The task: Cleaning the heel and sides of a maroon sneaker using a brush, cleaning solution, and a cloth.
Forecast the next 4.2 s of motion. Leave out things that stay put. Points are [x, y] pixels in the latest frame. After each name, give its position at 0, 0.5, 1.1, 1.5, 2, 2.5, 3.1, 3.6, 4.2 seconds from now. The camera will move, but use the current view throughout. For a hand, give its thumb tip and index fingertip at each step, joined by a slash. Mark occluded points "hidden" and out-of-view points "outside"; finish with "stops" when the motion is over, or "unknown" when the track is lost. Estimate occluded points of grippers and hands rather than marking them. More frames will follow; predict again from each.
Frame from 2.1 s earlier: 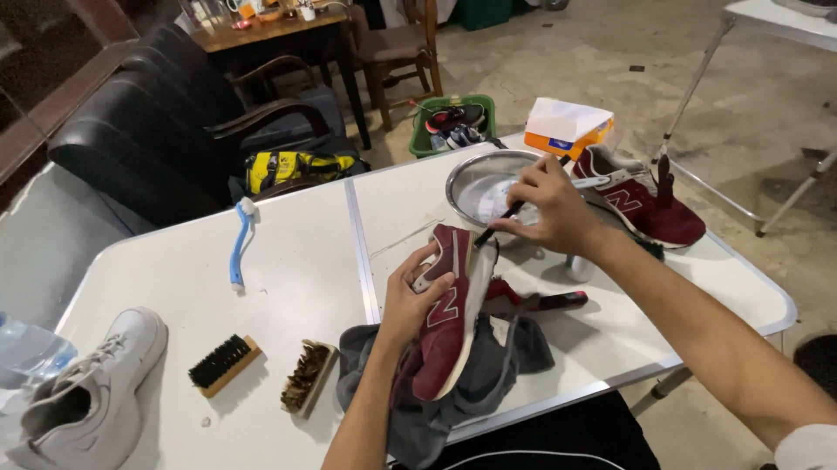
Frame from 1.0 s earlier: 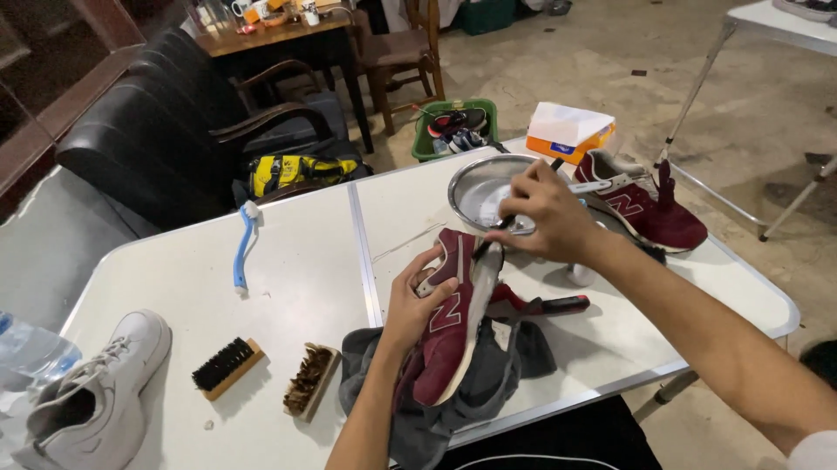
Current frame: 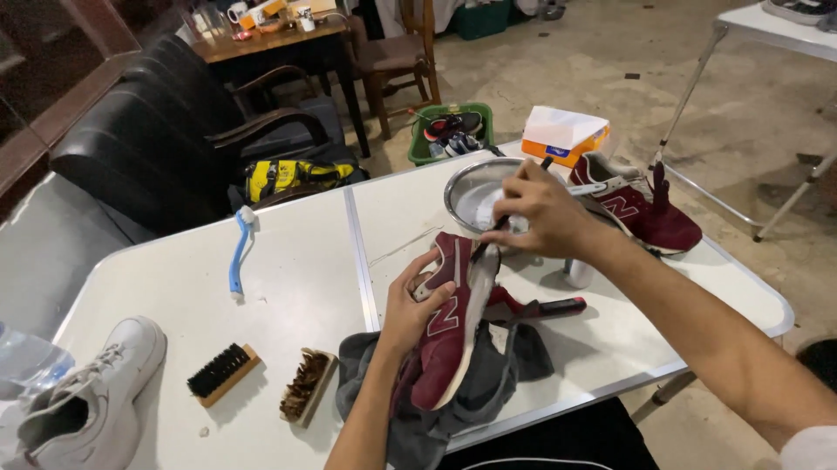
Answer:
thin black detail brush: [507, 214] [499, 225] [504, 217] [507, 215] [521, 217] [528, 231] [515, 237] [505, 270] [522, 282]
right hand: [480, 240]/[508, 226] [474, 257]/[499, 241] [481, 242]/[506, 231] [484, 238]/[507, 226] [499, 234]/[523, 224] [509, 245]/[530, 235] [486, 261]/[513, 248] [478, 300]/[505, 288] [509, 276]/[518, 280]

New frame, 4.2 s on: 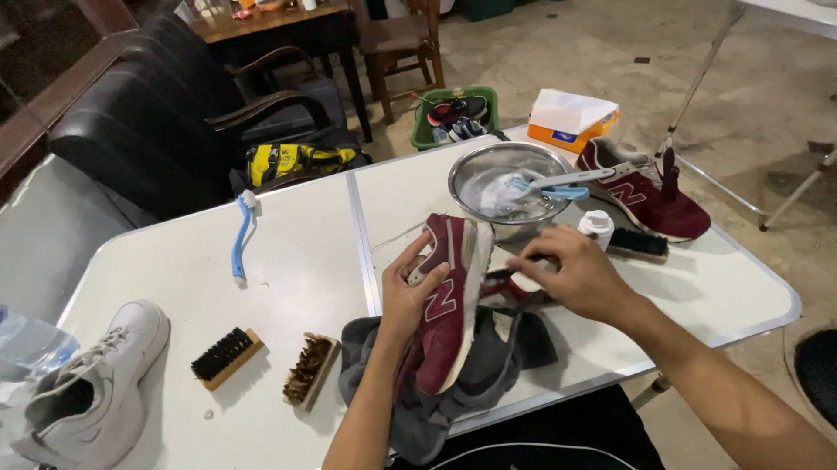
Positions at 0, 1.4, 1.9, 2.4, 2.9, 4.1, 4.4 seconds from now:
maroon sneaker: [446, 303] [389, 238] [381, 237] [387, 240] [372, 231] [385, 245] [378, 224]
dark gray cloth: [446, 381] [447, 330] [421, 332] [422, 346] [419, 344] [431, 327] [424, 333]
left hand: [450, 264]/[430, 224] [395, 254]/[363, 221] [406, 258]/[383, 226] [395, 251]/[377, 221] [380, 258]/[366, 245] [383, 252]/[365, 226] [392, 260]/[381, 241]
right hand: [510, 263]/[520, 267] [513, 223]/[520, 206] [418, 214]/[410, 193] [431, 263]/[424, 249] [407, 242]/[397, 231] [452, 197]/[454, 183] [401, 198]/[405, 193]

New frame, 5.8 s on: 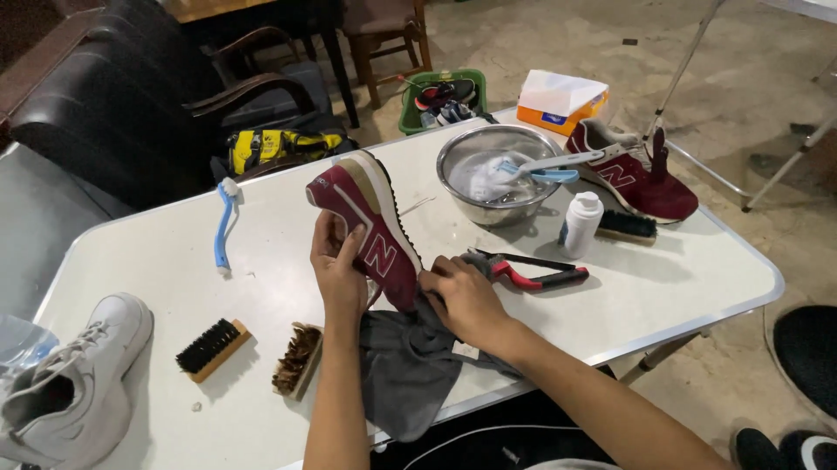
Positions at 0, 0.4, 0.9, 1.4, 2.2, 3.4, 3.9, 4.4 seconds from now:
maroon sneaker: [373, 230] [377, 229] [391, 227] [375, 231] [401, 238] stops
thin black detail brush: [526, 260] [526, 260] [516, 261] [459, 312] [460, 229] [454, 207] [449, 211] [451, 217]
left hand: [369, 222]/[343, 193] [363, 233]/[339, 204] [393, 229]/[378, 204] [367, 224]/[349, 206] [394, 228]/[381, 206] [396, 233]/[386, 211] stops
right hand: [429, 290]/[427, 294] [477, 259]/[475, 243] [519, 265]/[517, 260] [469, 317]/[463, 311] [431, 258]/[452, 247] [439, 240]/[447, 229] [437, 247]/[442, 234] [434, 253]/[445, 241]

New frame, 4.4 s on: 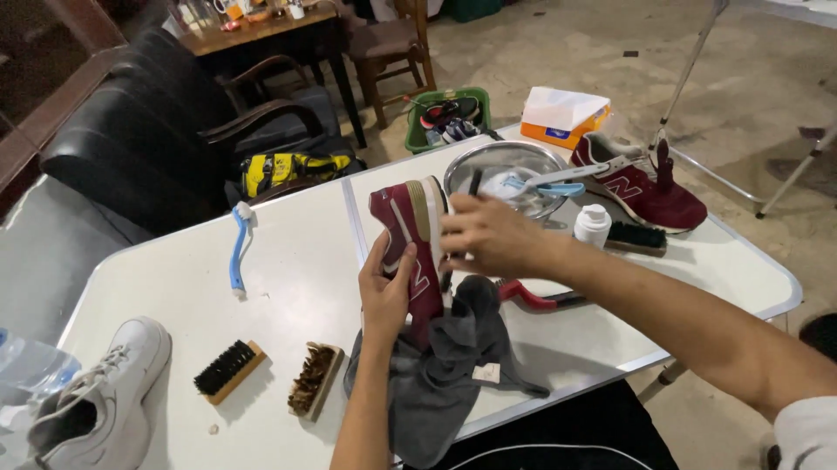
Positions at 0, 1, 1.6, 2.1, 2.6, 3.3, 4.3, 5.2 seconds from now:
maroon sneaker: [413, 257] [402, 239] [404, 244] [410, 253] [429, 255] stops
thin black detail brush: [460, 230] hidden hidden [509, 273] [518, 271] stops
dark gray cloth: [445, 368] [438, 360] [429, 377] [443, 366] stops
white cleaning solution bottle: [590, 231] [590, 231] [590, 231] [590, 231] [582, 235] [499, 215] [495, 196] [557, 208]
left hand: [408, 250]/[398, 227] [404, 243]/[388, 227] [397, 244]/[385, 226] [406, 248]/[395, 237] [425, 254]/[418, 243] [433, 256]/[426, 250] [432, 257]/[428, 251] [423, 250]/[423, 249]
right hand: [444, 266]/[455, 254] [438, 267]/[436, 267] [454, 330]/[452, 320] [506, 295]/[506, 261] [561, 240]/[593, 193] [497, 239]/[473, 199] [487, 221]/[469, 164] [521, 223]/[548, 171]

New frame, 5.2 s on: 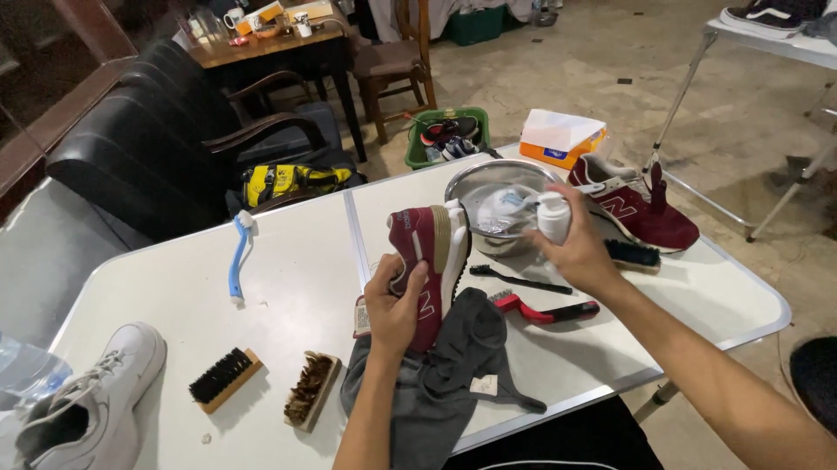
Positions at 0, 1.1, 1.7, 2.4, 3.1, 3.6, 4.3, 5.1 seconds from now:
maroon sneaker: [428, 272] [433, 260] [432, 261] [440, 255] [452, 263] [456, 262] [455, 267] [459, 279]
thin black detail brush: [521, 281] [515, 275] [526, 197] [538, 151] [546, 226] [549, 241] [565, 214] [586, 245]
white cleaning solution bottle: [553, 223] [576, 243] [576, 243] [576, 243] [576, 243] [576, 243] [576, 243] hidden
left hand: [424, 263]/[424, 262] [419, 213]/[421, 223] [422, 219]/[421, 228] [435, 208]/[436, 230] [453, 222]/[449, 230] [448, 218]/[444, 228] [451, 232]/[446, 239] [451, 247]/[467, 273]
right hand: [519, 238]/[544, 189] [506, 280]/[501, 267] [527, 191]/[532, 199] [526, 159]/[541, 162] [493, 264]/[517, 249] [489, 270]/[511, 258] [515, 233]/[542, 223] [498, 285]/[526, 274]

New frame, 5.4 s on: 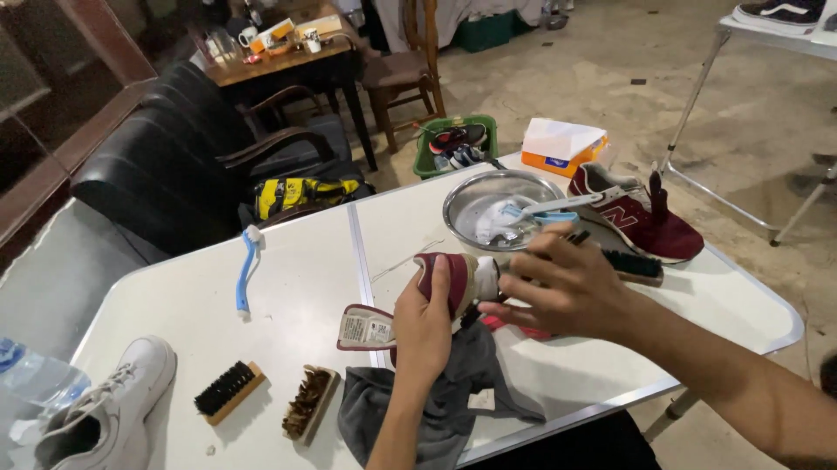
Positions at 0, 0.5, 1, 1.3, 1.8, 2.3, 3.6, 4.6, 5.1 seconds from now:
maroon sneaker: [447, 292] [447, 292] [448, 296] [448, 304] [429, 315] [425, 306] [428, 332] [439, 327] [456, 335]
thin black detail brush: [521, 279] [517, 273] [507, 275] [517, 257] [511, 260] [520, 269] [510, 281] [526, 299] [517, 309]
left hand: [435, 260]/[455, 288] [439, 258]/[458, 290] [446, 267]/[458, 285] [440, 278]/[456, 302] [415, 307]/[414, 347] [410, 288]/[418, 327] [420, 308]/[423, 346] [461, 380]/[427, 405] [469, 398]/[438, 416]
right hand: [484, 302]/[514, 292] [484, 290]/[512, 280] [486, 291]/[510, 274] [496, 284]/[516, 255] [494, 282]/[514, 257] [486, 289]/[522, 269] [487, 300]/[514, 274] [508, 318]/[527, 289] [504, 332]/[511, 308]

